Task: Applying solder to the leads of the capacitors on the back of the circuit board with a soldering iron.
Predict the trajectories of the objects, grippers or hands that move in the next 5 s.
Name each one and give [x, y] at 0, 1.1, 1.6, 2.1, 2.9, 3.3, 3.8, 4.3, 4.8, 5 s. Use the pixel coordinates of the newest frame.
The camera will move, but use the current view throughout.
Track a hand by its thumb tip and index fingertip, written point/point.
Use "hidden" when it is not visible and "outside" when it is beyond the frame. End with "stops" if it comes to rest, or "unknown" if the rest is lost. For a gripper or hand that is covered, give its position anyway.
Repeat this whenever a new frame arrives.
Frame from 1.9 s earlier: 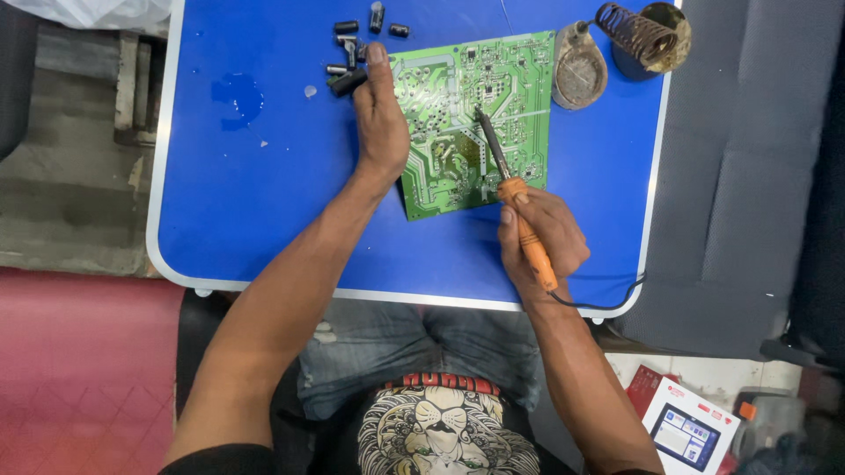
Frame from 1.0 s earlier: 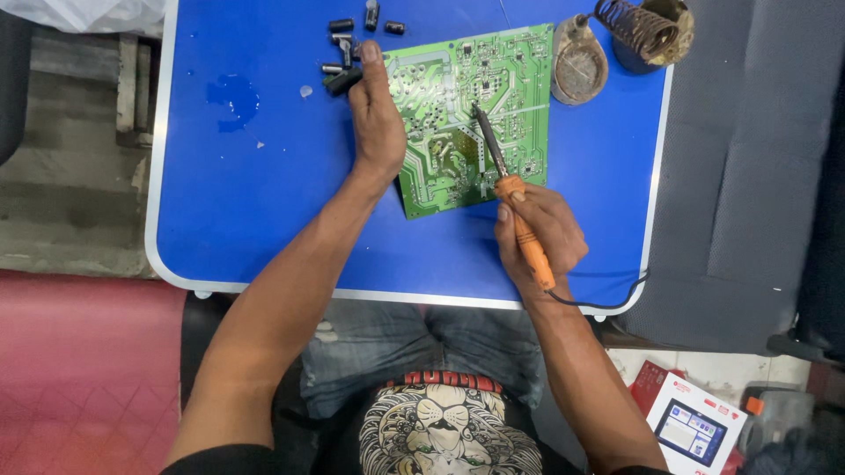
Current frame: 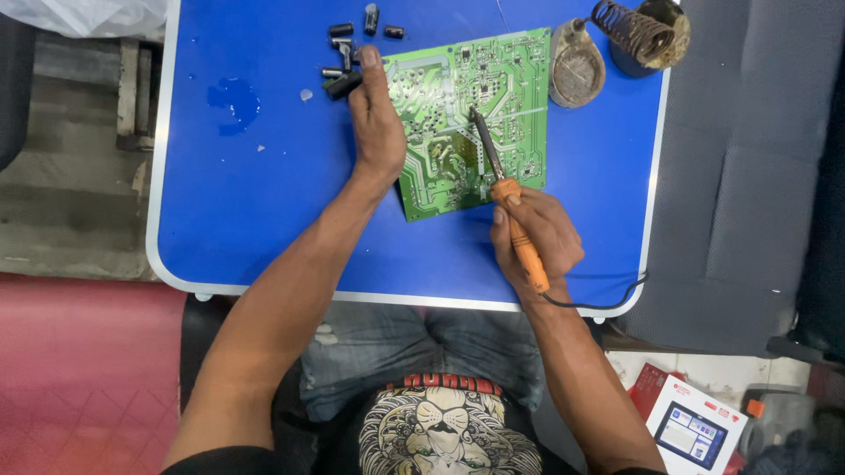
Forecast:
orange-handled soldering iron: [507, 198] [505, 197] [505, 199] [506, 199] [539, 200] [584, 156] [581, 140] [583, 136] stops
left hand: [370, 64]/[383, 111] [373, 65]/[380, 115] [373, 65]/[387, 109] [372, 66]/[400, 55] [370, 58]/[381, 43] [378, 53]/[388, 97] [378, 54]/[386, 108] stops
right hand: [503, 210]/[507, 203] [499, 212]/[506, 205] [499, 212]/[505, 205] [500, 212]/[506, 205] [537, 211]/[556, 206] [598, 165]/[597, 148] [597, 139]/[591, 128] [598, 137]/[592, 125] [600, 131]/[591, 124] [600, 128]/[593, 121]

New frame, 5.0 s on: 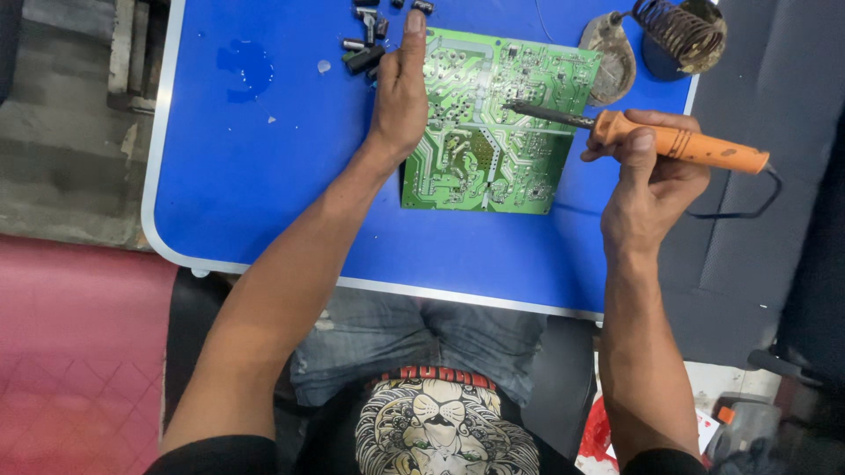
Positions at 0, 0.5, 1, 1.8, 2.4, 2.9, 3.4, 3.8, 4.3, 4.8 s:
right hand: [646, 130]/[634, 122] [642, 121]/[630, 111] [633, 123]/[630, 109] [632, 134]/[633, 115] [627, 141]/[625, 119] [627, 141]/[624, 119] [624, 146]/[620, 124] [632, 149]/[631, 127] [629, 146]/[627, 126] [625, 151]/[621, 128]

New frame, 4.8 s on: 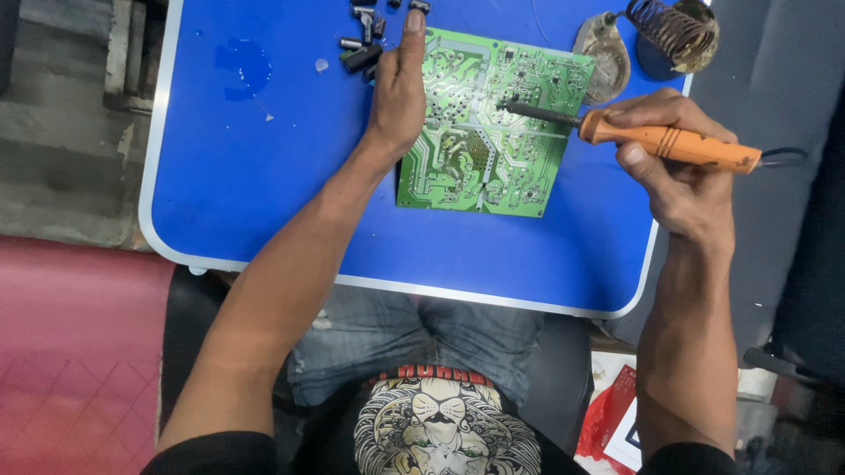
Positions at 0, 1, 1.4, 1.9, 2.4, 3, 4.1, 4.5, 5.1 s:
orange-handled soldering iron: [619, 132] [615, 138] [615, 140] [606, 156] [601, 157] [585, 177] [561, 194] [562, 192] [568, 188]
right hand: [621, 147]/[618, 124] [615, 156]/[614, 133] [616, 157]/[613, 134] [621, 177]/[618, 154] [614, 170]/[612, 154] [598, 197]/[602, 174] [562, 210]/[571, 198] [566, 208]/[572, 195] [576, 204]/[584, 189]

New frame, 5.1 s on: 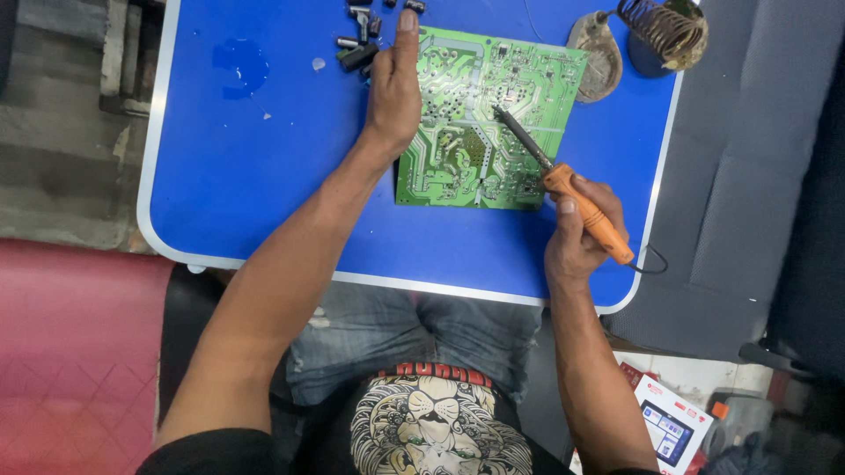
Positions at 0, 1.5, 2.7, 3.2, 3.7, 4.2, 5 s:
orange-handled soldering iron: [562, 185] [562, 185] [534, 199] [521, 198] stops
right hand: [571, 200]/[578, 185] [568, 199]/[577, 186] [530, 213]/[535, 205] [515, 216]/[518, 205] [512, 217]/[515, 207] [507, 215]/[510, 204] [512, 217]/[518, 204]

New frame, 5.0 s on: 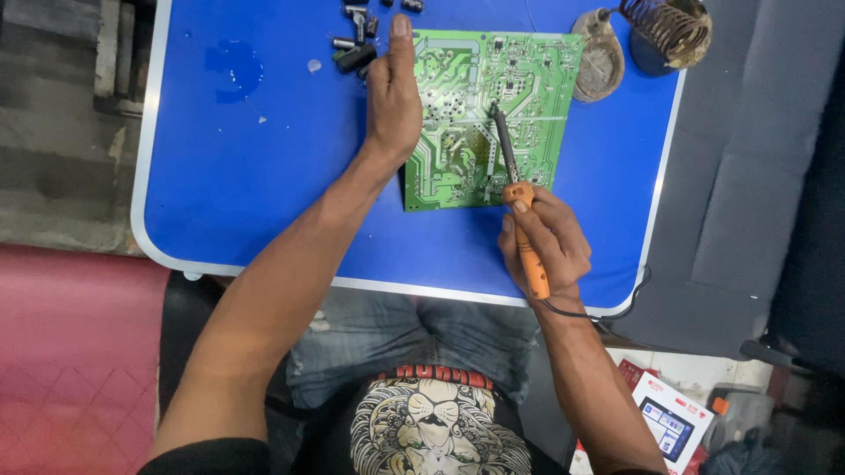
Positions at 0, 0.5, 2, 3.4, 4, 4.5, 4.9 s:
orange-handled soldering iron: [520, 201] [532, 198] [544, 193] [557, 189] [558, 186] [562, 184] [565, 183]
right hand: [511, 220]/[517, 208] [526, 217]/[531, 204] [541, 213]/[554, 199] [562, 206]/[571, 193] [566, 204]/[573, 189] [569, 201]/[576, 185] [575, 202]/[579, 186]

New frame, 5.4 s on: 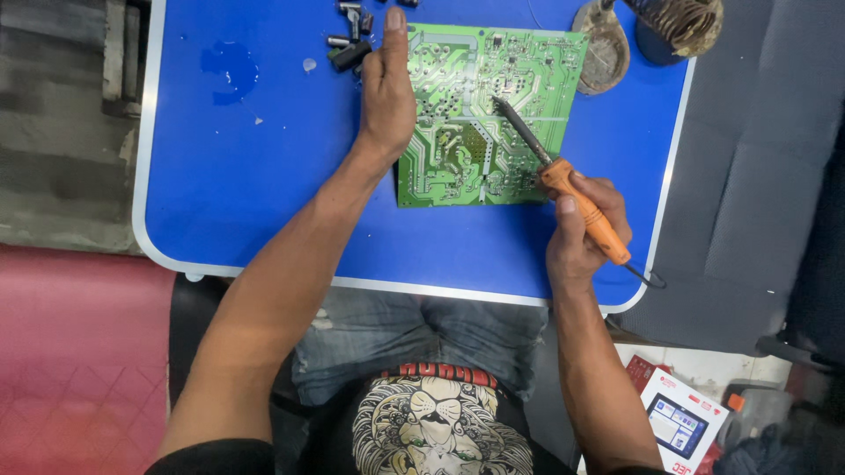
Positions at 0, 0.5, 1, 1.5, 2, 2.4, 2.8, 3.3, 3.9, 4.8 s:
green circuit board: [482, 116] [481, 115] [481, 116] [483, 110] [483, 104] [481, 114] [469, 116] [475, 117] [478, 123] [499, 155]
orange-handled soldering iron: [561, 181] [533, 195] [516, 198] [533, 201] [588, 184] [638, 166] [773, 136] [706, 54] stops
left hand: [395, 30]/[404, 79] [394, 28]/[395, 82] [397, 32]/[391, 90] [383, 34]/[390, 9] [384, 18]/outside [389, 20]/[395, 5] [391, 11]/[391, 9] [383, 24]/[393, 1] [390, 20]/[394, 9] [415, 39]/[423, 23]
right hand: [569, 198]/[576, 181] [530, 215]/[537, 202] [506, 217]/[512, 206] [529, 220]/[538, 203] [603, 208]/[612, 181] [665, 195]/[670, 168] [808, 149]/[804, 134] [725, 55]/[724, 39] [686, 143]/[690, 118] [558, 135]/[550, 139]

